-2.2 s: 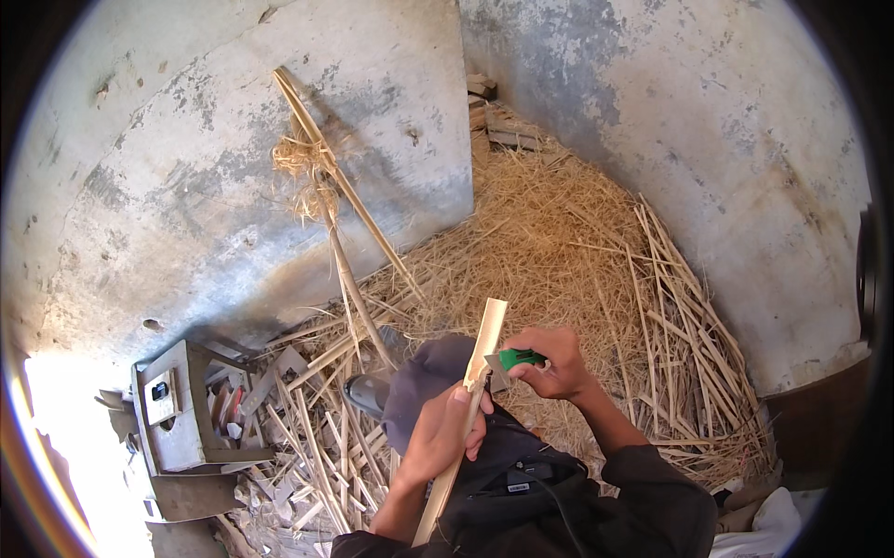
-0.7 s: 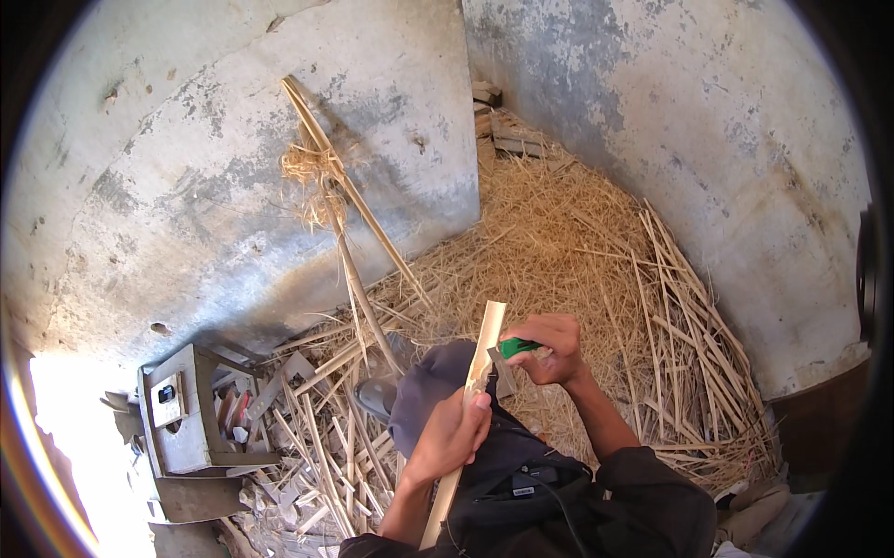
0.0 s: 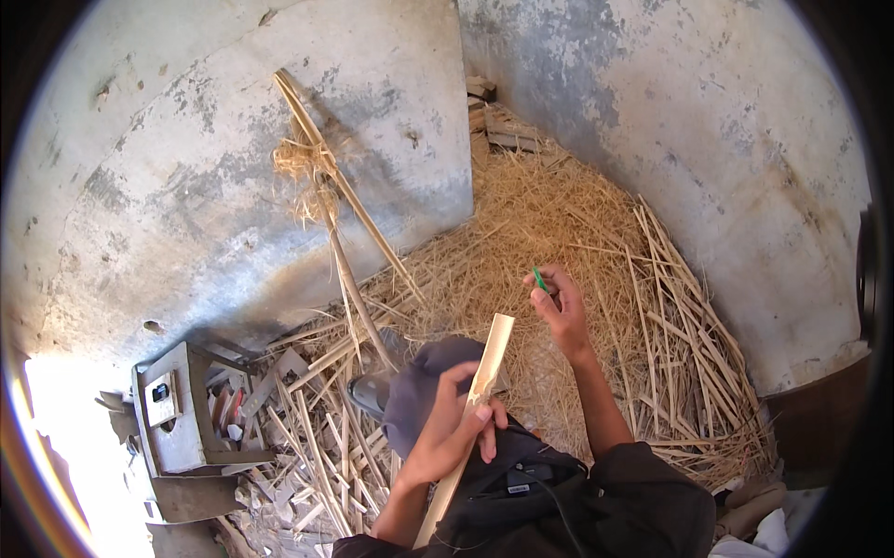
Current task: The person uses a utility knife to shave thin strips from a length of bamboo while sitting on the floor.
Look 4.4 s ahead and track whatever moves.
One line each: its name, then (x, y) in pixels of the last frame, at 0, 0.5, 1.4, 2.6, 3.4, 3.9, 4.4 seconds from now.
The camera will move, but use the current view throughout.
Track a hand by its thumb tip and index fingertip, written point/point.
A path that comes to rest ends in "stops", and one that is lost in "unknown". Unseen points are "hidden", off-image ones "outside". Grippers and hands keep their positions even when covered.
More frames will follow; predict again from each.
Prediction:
green utility knife: (541, 282) (536, 297) (524, 358) (578, 266) (521, 359) (513, 354) (516, 347)
left hand: (488, 407)/(492, 384) (490, 409)/(476, 355) (495, 397)/(495, 386) (499, 410)/(500, 396) (491, 399)/(493, 399) (486, 396)/(487, 392) (485, 396)/(484, 393)
right hand: (531, 291)/(529, 283) (528, 311)/(522, 297) (520, 377)/(529, 351) (566, 277)/(576, 268) (513, 377)/(520, 353) (507, 370)/(515, 346) (507, 363)/(516, 340)

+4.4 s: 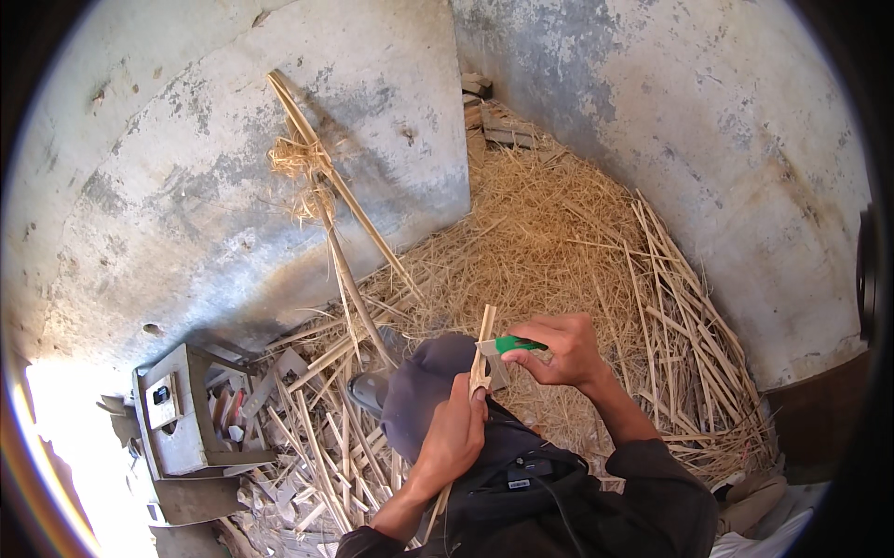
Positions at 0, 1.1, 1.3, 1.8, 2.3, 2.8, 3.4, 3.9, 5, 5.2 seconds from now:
green utility knife: (513, 343) (518, 363) (504, 367) (501, 359) (497, 350) (556, 278) (508, 361) (504, 356) (505, 342) (505, 339)
left hand: (482, 393)/(481, 390) (467, 401)/(475, 400) (469, 401)/(475, 398) (474, 397)/(471, 385) (472, 391)/(467, 378) (470, 399)/(478, 399) (476, 397)/(478, 392) (479, 396)/(470, 382) stops
right hand: (504, 360)/(513, 337) (508, 378)/(513, 356) (496, 384)/(502, 361) (493, 375)/(497, 354) (490, 366)/(497, 343) (542, 279)/(544, 276) (500, 379)/(504, 355) (494, 373)/(502, 349) (494, 358)/(503, 333) (493, 355)/(504, 331)

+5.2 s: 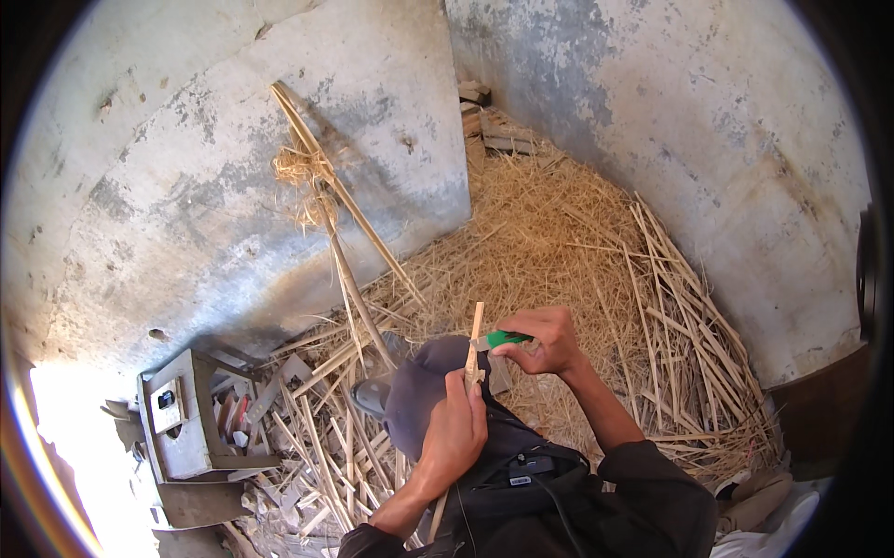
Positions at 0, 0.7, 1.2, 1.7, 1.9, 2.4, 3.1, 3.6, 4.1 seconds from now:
flat split bamboo strip: (465, 405) (470, 416) (462, 413) (459, 409) (459, 409) (463, 409) (462, 411) (463, 411) (484, 424)
green utility knife: (503, 338) (549, 285) (538, 328) (511, 353) (511, 354) (513, 356) (510, 361) (509, 354) (578, 254)
left hand: (479, 390)/(470, 375) (473, 395)/(491, 408) (459, 387)/(491, 397) (469, 390)/(490, 382) (465, 392)/(490, 383) (467, 390)/(490, 390) (467, 390)/(480, 405) (464, 389)/(477, 405) (488, 412)/(496, 425)
right hand: (492, 354)/(502, 331) (541, 284)/(538, 280) (525, 338)/(523, 324) (506, 366)/(507, 345) (504, 367)/(505, 346) (504, 369)/(507, 349) (498, 374)/(503, 355) (496, 368)/(505, 346) (562, 260)/(562, 266)

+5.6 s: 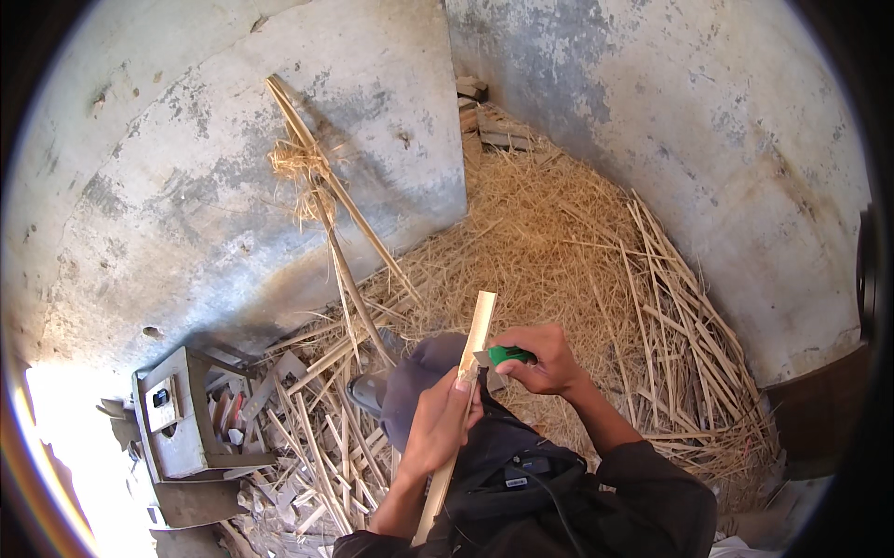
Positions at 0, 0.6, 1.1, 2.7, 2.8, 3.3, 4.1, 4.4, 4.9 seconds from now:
green utility knife: (506, 356) (506, 349) (510, 337) (498, 358) (498, 359) (500, 349) (540, 282) (526, 307) (501, 342)
left hand: (463, 375)/(478, 397) (463, 378)/(470, 394) (465, 375)/(470, 392) (455, 378)/(468, 410) (456, 377)/(467, 410) (457, 376)/(469, 407) (468, 386)/(486, 412) (457, 365)/(477, 378) (454, 370)/(476, 389)
right hand: (494, 371)/(496, 348) (493, 361)/(498, 339) (496, 349)/(504, 325) (484, 376)/(487, 350) (484, 376)/(487, 350) (487, 363)/(492, 340) (535, 289)/(529, 284) (520, 314)/(515, 298) (488, 360)/(491, 337)

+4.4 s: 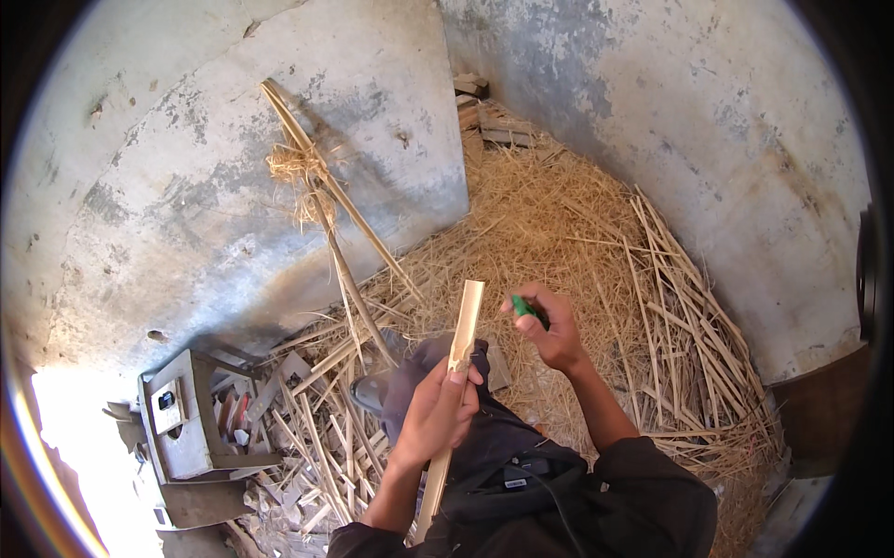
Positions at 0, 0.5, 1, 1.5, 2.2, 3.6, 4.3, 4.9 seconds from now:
flat split bamboo strip: (453, 393) (451, 399) (452, 400) (452, 401) (470, 413) (453, 400) (457, 399) (460, 411)
green utility knife: (525, 308) (499, 344) (498, 347) (501, 336) (570, 246) (503, 334) (524, 278) (534, 286)
left hand: (454, 367)/(475, 380) (453, 372)/(475, 391) (454, 372)/(469, 399) (455, 372)/(465, 401) (474, 393)/(482, 421) (462, 376)/(470, 395) (467, 378)/(475, 392) (475, 391)/(484, 409)
right hand: (519, 316)/(514, 299) (486, 362)/(490, 339) (485, 365)/(488, 340) (487, 352)/(492, 327) (562, 247)/(559, 251) (492, 348)/(497, 327) (513, 284)/(521, 270) (530, 290)/(526, 281)

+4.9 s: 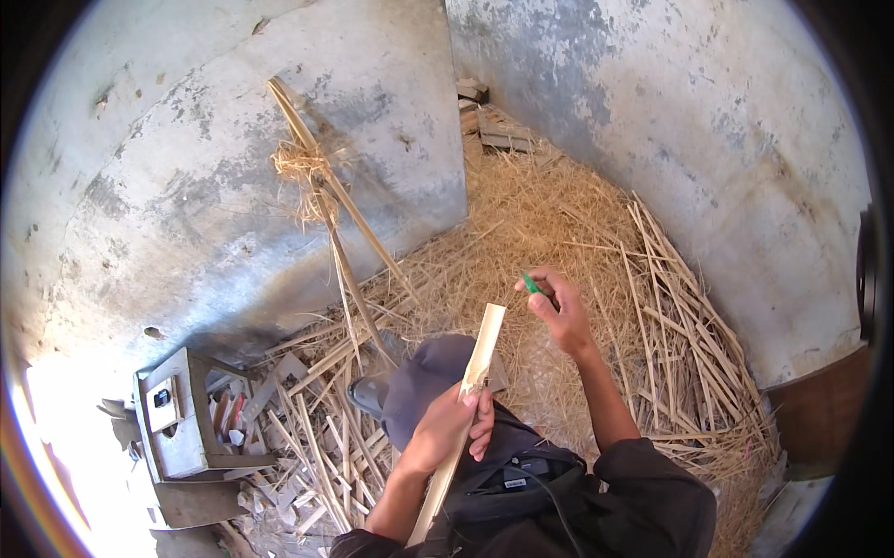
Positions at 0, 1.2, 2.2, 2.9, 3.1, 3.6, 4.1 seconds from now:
green utility knife: (535, 287) (499, 350) (509, 349) (507, 337) (507, 332) (578, 247) (534, 303)
left hand: (477, 389)/(486, 407) (460, 377)/(466, 408) (470, 383)/(482, 404) (466, 381)/(470, 409) (466, 379)/(469, 408) (486, 403)/(482, 433) (466, 378)/(481, 388)
right hand: (530, 291)/(527, 282) (489, 367)/(491, 343) (497, 367)/(502, 343) (494, 352)/(500, 329) (493, 347)/(504, 326) (562, 244)/(561, 247) (524, 313)/(522, 301)

